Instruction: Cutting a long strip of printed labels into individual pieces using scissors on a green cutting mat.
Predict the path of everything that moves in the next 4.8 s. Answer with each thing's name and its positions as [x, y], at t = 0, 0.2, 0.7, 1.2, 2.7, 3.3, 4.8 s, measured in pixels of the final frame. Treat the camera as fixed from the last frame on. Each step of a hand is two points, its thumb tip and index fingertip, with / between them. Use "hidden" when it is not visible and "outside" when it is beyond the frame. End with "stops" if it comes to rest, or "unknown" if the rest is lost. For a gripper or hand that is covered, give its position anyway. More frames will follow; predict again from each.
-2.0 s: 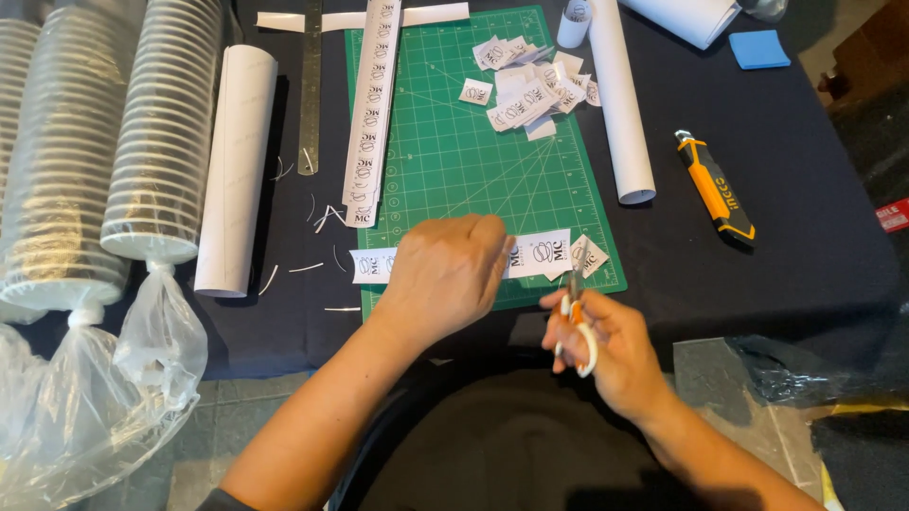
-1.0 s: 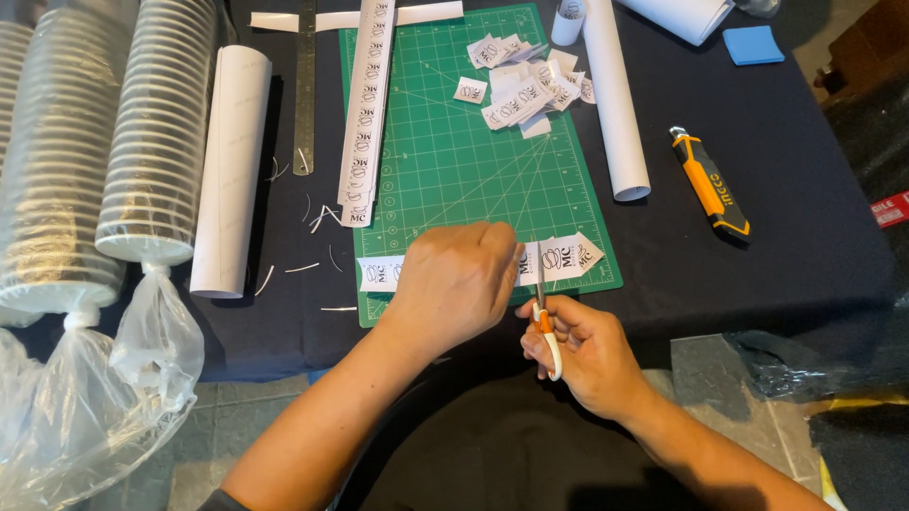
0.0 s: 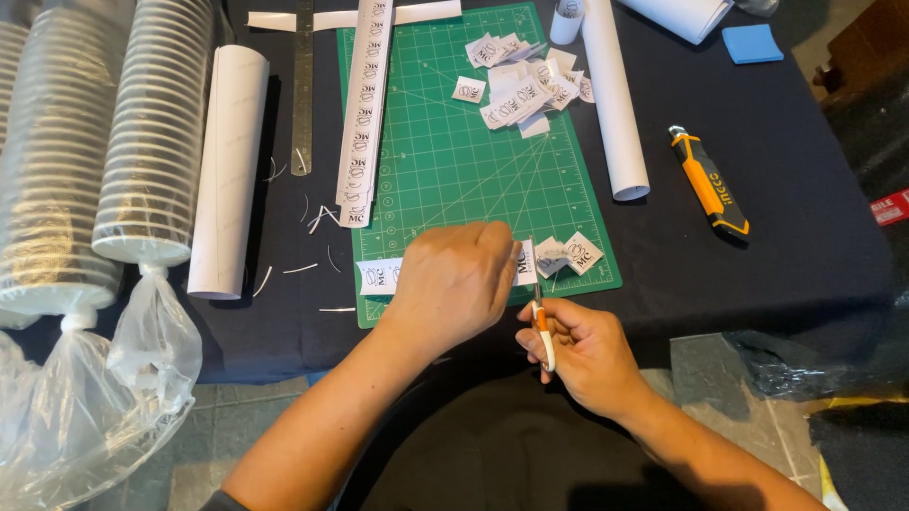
orange and white scissors: [540, 311] [570, 281] [595, 256] [546, 319] [541, 310] [601, 244] [538, 311]
printed label strip: [446, 270] [448, 273] [470, 260] [479, 265] [458, 266] [507, 261] [513, 261]
left hand: [510, 245]/[491, 267] [513, 250]/[494, 269] [490, 239]/[475, 259] [503, 245]/[485, 268] [504, 245]/[486, 266] [492, 244]/[479, 261] [505, 244]/[484, 265]
right hand: [524, 336]/[523, 317] [542, 305]/[544, 282] [569, 278]/[565, 258] [524, 343]/[521, 319] [522, 337]/[522, 315] [560, 261]/[574, 235] [518, 336]/[516, 318]

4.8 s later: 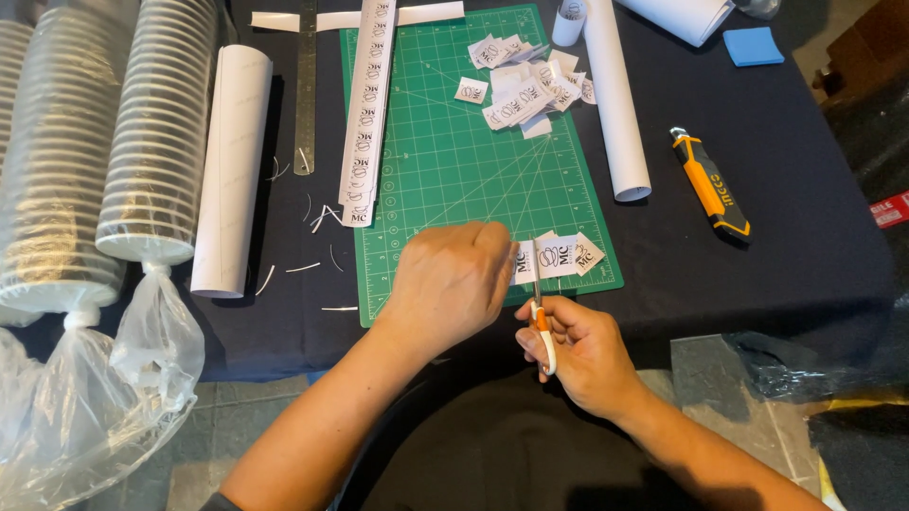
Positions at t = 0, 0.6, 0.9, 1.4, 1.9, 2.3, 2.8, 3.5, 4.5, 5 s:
orange and white scissors: [540, 311] [563, 286] [595, 253] [548, 321] [540, 315] [539, 315] [536, 314] [572, 269] [534, 319] [532, 316]
printed label strip: [516, 261] [512, 264] [522, 265] [520, 263] [520, 264] [521, 264] [520, 263] [528, 282] [521, 266] [523, 264]
left hand: [508, 244]/[487, 265] [507, 246]/[489, 266] [512, 251]/[491, 260] [508, 245]/[481, 267] [512, 247]/[485, 269] [505, 249]/[489, 269] [505, 247]/[489, 267] [520, 268]/[503, 280] [506, 267]/[503, 286] [509, 265]/[506, 284]
right hand: [519, 336]/[517, 318] [537, 309]/[538, 289] [554, 273]/[568, 245] [526, 345]/[521, 324] [519, 342]/[516, 322] [522, 341]/[517, 320] [518, 340]/[516, 322] [535, 296]/[544, 266] [516, 347]/[510, 323] [514, 344]/[510, 325]

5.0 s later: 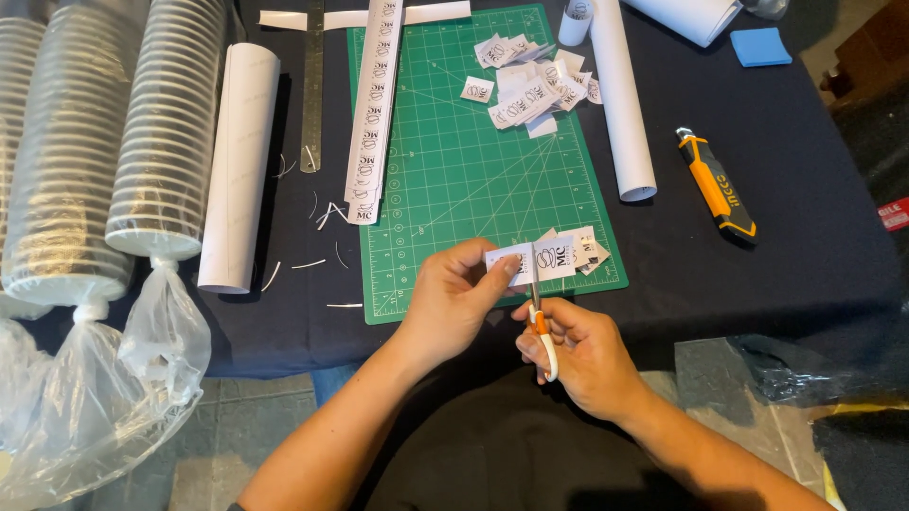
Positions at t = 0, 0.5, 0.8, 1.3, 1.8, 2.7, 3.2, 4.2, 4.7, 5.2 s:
orange and white scissors: [538, 314] [537, 312] [538, 312] [539, 314] [591, 270] [550, 319] [539, 323] stops
printed label strip: [530, 261] [529, 261] [529, 261] [509, 264] [513, 278] [510, 271] [511, 271] [510, 269] [510, 271] [509, 278]
left hand: [516, 262]/[512, 281] [515, 262]/[511, 278] [515, 262]/[511, 278] [514, 263]/[509, 282] [521, 286]/[524, 275] [511, 260]/[509, 267] [518, 261]/[514, 271] [507, 259]/[503, 275] stops
right hand: [520, 342]/[516, 322] [519, 343]/[516, 325] [521, 343]/[516, 325] [519, 342]/[518, 331] [562, 289]/[562, 270] [529, 343]/[525, 319] [519, 348]/[515, 323] [514, 347]/[511, 331] stops

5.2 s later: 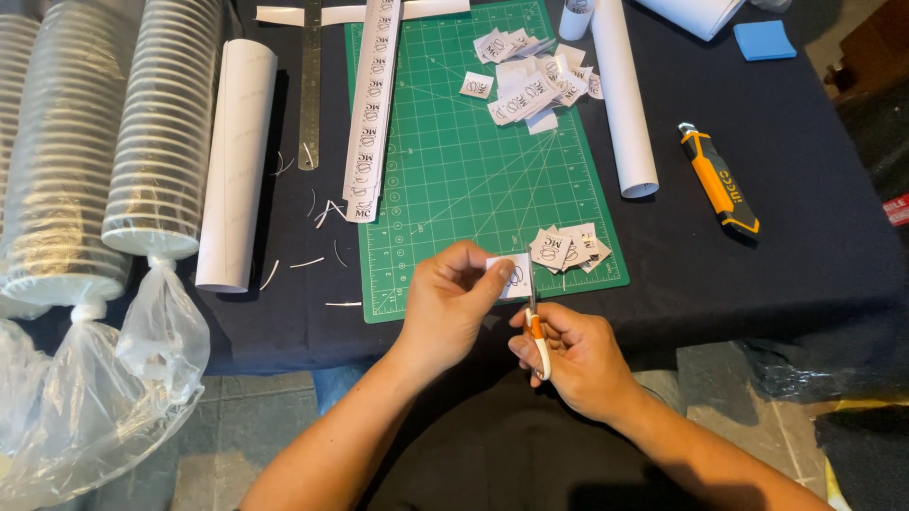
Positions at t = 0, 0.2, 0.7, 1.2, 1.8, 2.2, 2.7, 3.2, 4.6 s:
orange and white scissors: [534, 318] [523, 312] [522, 285] [622, 237] [661, 159] [659, 187] [692, 183] [685, 186] [663, 182]
printed label strip: [508, 275] [493, 271] [463, 255] hidden hidden hidden hidden hidden hidden
stack of printed label strips: [371, 108] [371, 108] [371, 108] [371, 108] [371, 108] [371, 108] [371, 108] [351, 105] [360, 97]
small bunch of cut labels: [570, 248] [570, 248] [570, 248] [575, 252] [559, 180] [544, 47] hidden hidden hidden
left hand: [508, 264]/[501, 279] [495, 263]/[490, 273] [460, 246]/[460, 258] [566, 259]/[556, 248] [563, 185]/[552, 164] [540, 32]/[528, 30] [594, 335]/[565, 238] [373, 257]/[340, 267] [315, 120]/[317, 126]
right hand: [513, 345]/[512, 331] [503, 338]/[504, 324] [505, 306]/[504, 308] [602, 252]/[613, 223] [619, 177]/[638, 157] [622, 203]/[644, 182] [652, 190]/[670, 177] [645, 193]/[660, 181] [626, 201]/[641, 180]

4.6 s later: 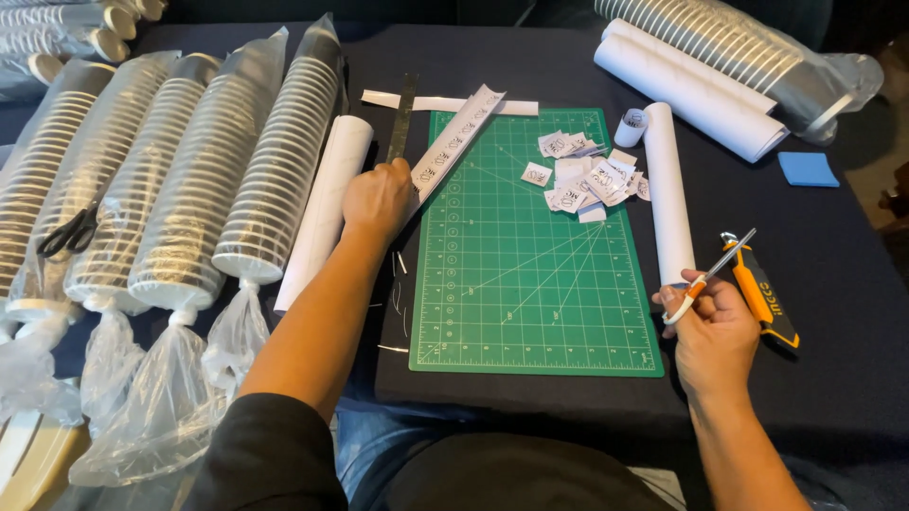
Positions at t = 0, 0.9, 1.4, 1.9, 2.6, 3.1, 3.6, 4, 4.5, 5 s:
orange and white scissors: [703, 280] [698, 276] [710, 276] [730, 278] [688, 314] [618, 403] [602, 398] stops
printed label strip: [446, 148] [459, 81] [576, 307] [576, 297] [520, 310] [473, 327] [471, 331] stops
left hand: [392, 181]/[393, 186] [392, 151]/[392, 141] [475, 331]/[478, 325] [417, 427]/[416, 378] [581, 309]/[570, 284] [583, 322]/[554, 329] [574, 328]/[549, 340] [580, 333]/[552, 345] stops
right hand: [666, 291]/[682, 274] [659, 285]/[677, 272] [669, 283]/[688, 270] [688, 280]/[711, 273] [640, 309]/[666, 302] [598, 421]/[595, 393] [581, 419]/[577, 391] stops

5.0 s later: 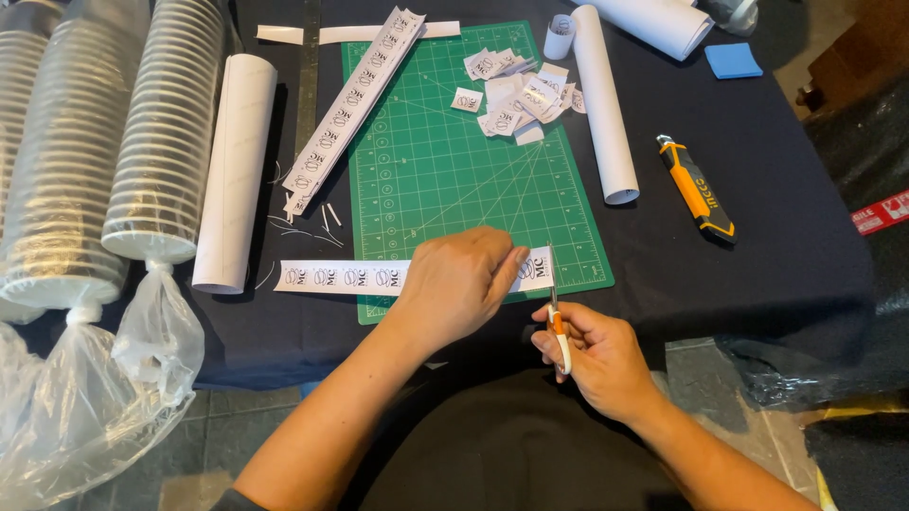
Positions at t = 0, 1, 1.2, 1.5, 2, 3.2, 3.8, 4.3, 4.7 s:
orange and white scissors: [557, 317] [588, 247] [595, 242] [546, 316] [541, 309] [540, 306] [571, 273] [578, 281] [541, 315]
printed label strip: [413, 275] [411, 265] [413, 262] [425, 254] [435, 262] [434, 261] [415, 268] [438, 255] [453, 264]
left hand: [520, 250]/[494, 278] [499, 251]/[491, 260] [488, 244]/[478, 257] [497, 233]/[475, 252] [506, 249]/[494, 266] [505, 244]/[493, 265] [510, 253]/[499, 268] [488, 231]/[473, 253] [508, 244]/[483, 264]
right hand: [538, 339]/[538, 321] [549, 265]/[565, 235] [560, 260]/[568, 236] [526, 340]/[519, 316] [522, 332]/[517, 308] [520, 331]/[520, 311] [542, 290]/[542, 271] [556, 297]/[551, 283] [520, 340]/[516, 318]

